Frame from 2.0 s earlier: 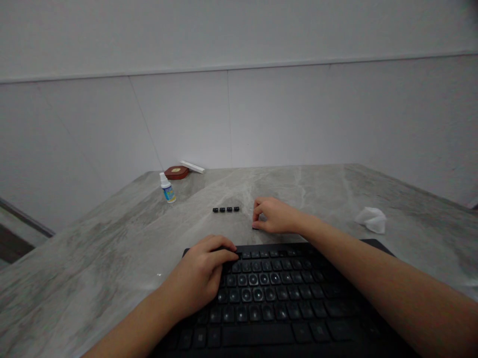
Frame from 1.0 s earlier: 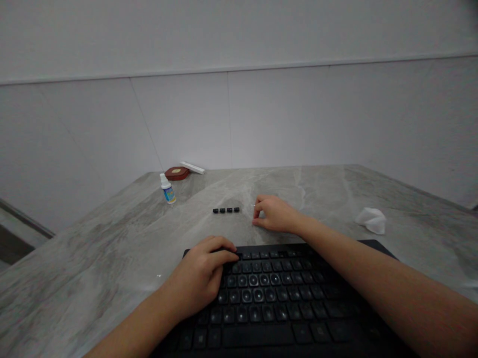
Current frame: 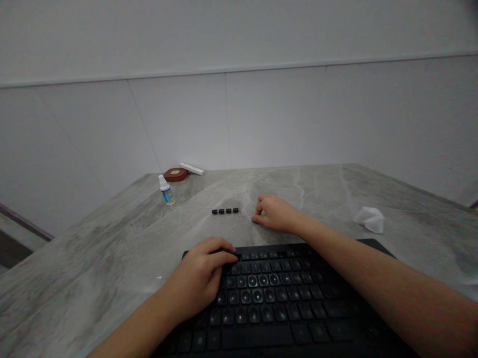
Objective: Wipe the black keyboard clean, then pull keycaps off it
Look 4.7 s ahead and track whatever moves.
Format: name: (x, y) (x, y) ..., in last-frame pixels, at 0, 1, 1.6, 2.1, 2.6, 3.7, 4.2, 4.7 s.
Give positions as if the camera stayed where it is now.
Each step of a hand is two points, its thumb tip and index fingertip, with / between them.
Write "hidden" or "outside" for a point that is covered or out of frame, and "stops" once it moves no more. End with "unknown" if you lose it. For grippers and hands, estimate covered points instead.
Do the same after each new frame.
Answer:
black keycap: (255, 221) (253, 218) (247, 212) (246, 212) (244, 210) stops
wire keycap puller: (263, 211) (260, 210) (257, 209) (254, 210) (255, 210) (250, 212) (249, 213) (250, 209)
right hand: (253, 218)/(257, 219) (250, 215)/(251, 215) (248, 210)/(246, 211) (249, 211)/(247, 213) (249, 211)/(241, 208) (251, 216)/(236, 209) (250, 216)/(235, 209) (252, 210)/(241, 208)

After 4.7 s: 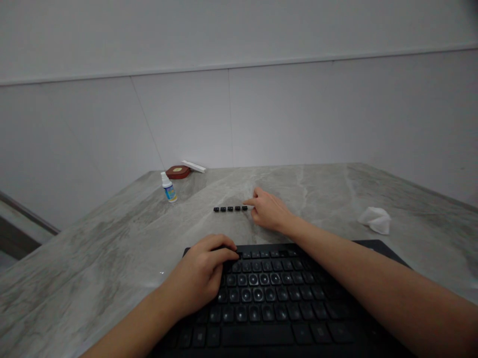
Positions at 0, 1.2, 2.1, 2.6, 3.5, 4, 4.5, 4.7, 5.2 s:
right hand: (254, 209)/(243, 206) (253, 209)/(244, 207) (257, 207)/(241, 187) (256, 211)/(240, 190) stops

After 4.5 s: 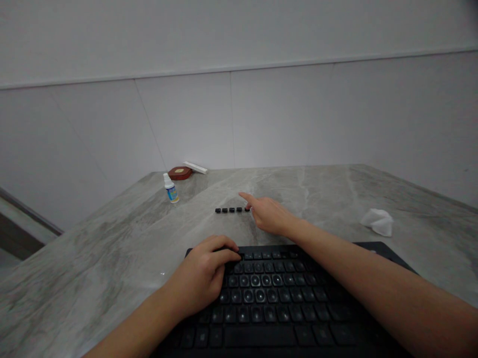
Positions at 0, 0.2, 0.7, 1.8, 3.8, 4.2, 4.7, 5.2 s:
wire keycap puller: (252, 208) (252, 208) (254, 208) (253, 250) hidden (252, 249) (254, 260) (255, 262)
right hand: (255, 212)/(238, 194) (255, 211)/(239, 194) (253, 212)/(241, 194) (258, 251)/(246, 252) (247, 242)/(260, 249) (255, 255)/(245, 247) (256, 264)/(251, 264) (256, 267)/(248, 265)

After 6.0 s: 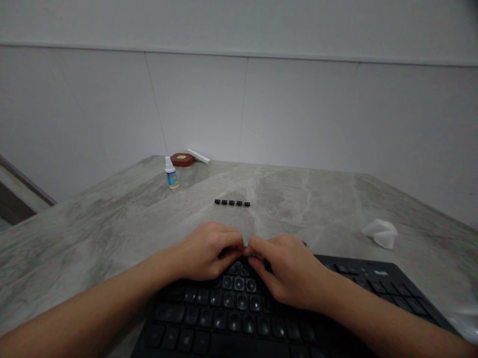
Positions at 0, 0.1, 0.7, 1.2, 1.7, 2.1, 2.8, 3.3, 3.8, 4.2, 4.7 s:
wire keycap puller: (252, 256) (253, 256) (262, 258) (261, 259) (261, 260) (261, 260) (261, 258) (256, 259) (259, 258) stops
left hand: (241, 253)/(241, 260) (242, 251)/(241, 259) (236, 254)/(246, 264) (230, 254)/(244, 264) (231, 256)/(246, 266) (231, 259)/(244, 268) (232, 258)/(252, 261) (229, 246)/(240, 249) (233, 254)/(242, 259) (244, 256)/(240, 259) (243, 249)/(242, 253)
right hand: (254, 261)/(249, 259) (254, 260)/(250, 259) (255, 260)/(249, 262) (254, 262)/(246, 262) (251, 261)/(247, 265) (249, 261)/(250, 269) (252, 257)/(251, 266) (249, 267)/(239, 249) (254, 261)/(246, 260) (254, 255)/(248, 257) (251, 256)/(249, 250)

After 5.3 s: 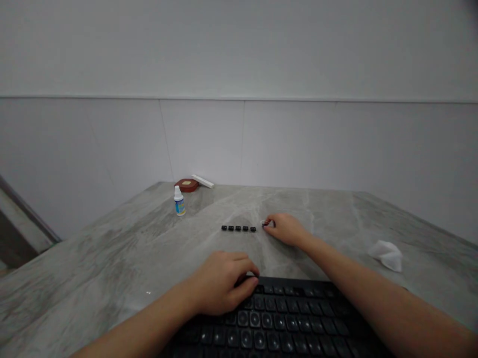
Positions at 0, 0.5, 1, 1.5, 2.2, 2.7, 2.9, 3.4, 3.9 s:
right hand: (266, 225)/(265, 224) (266, 228)/(262, 226) (265, 228)/(261, 227) (266, 230)/(256, 224) (267, 234)/(252, 226) (266, 234)/(251, 227) (266, 230)/(255, 224) (269, 230)/(258, 227) (268, 231)/(253, 225)

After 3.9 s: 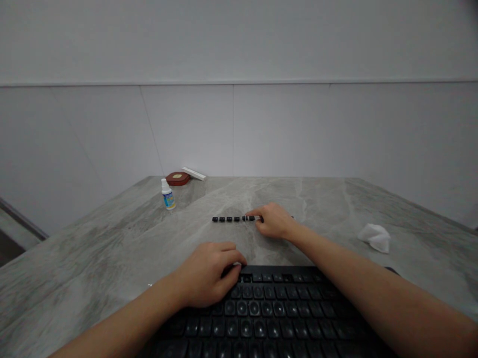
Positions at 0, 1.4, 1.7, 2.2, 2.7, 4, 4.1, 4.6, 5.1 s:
wire keycap puller: (258, 218) (259, 216) (258, 217) (259, 216) (266, 208) (262, 215) stops
right hand: (259, 221)/(245, 215) (260, 219)/(250, 216) (259, 220)/(246, 215) (259, 219)/(249, 216) (256, 209)/(256, 204) (257, 217)/(255, 218) (257, 218)/(254, 218) (257, 216)/(254, 213) (255, 217)/(253, 218)

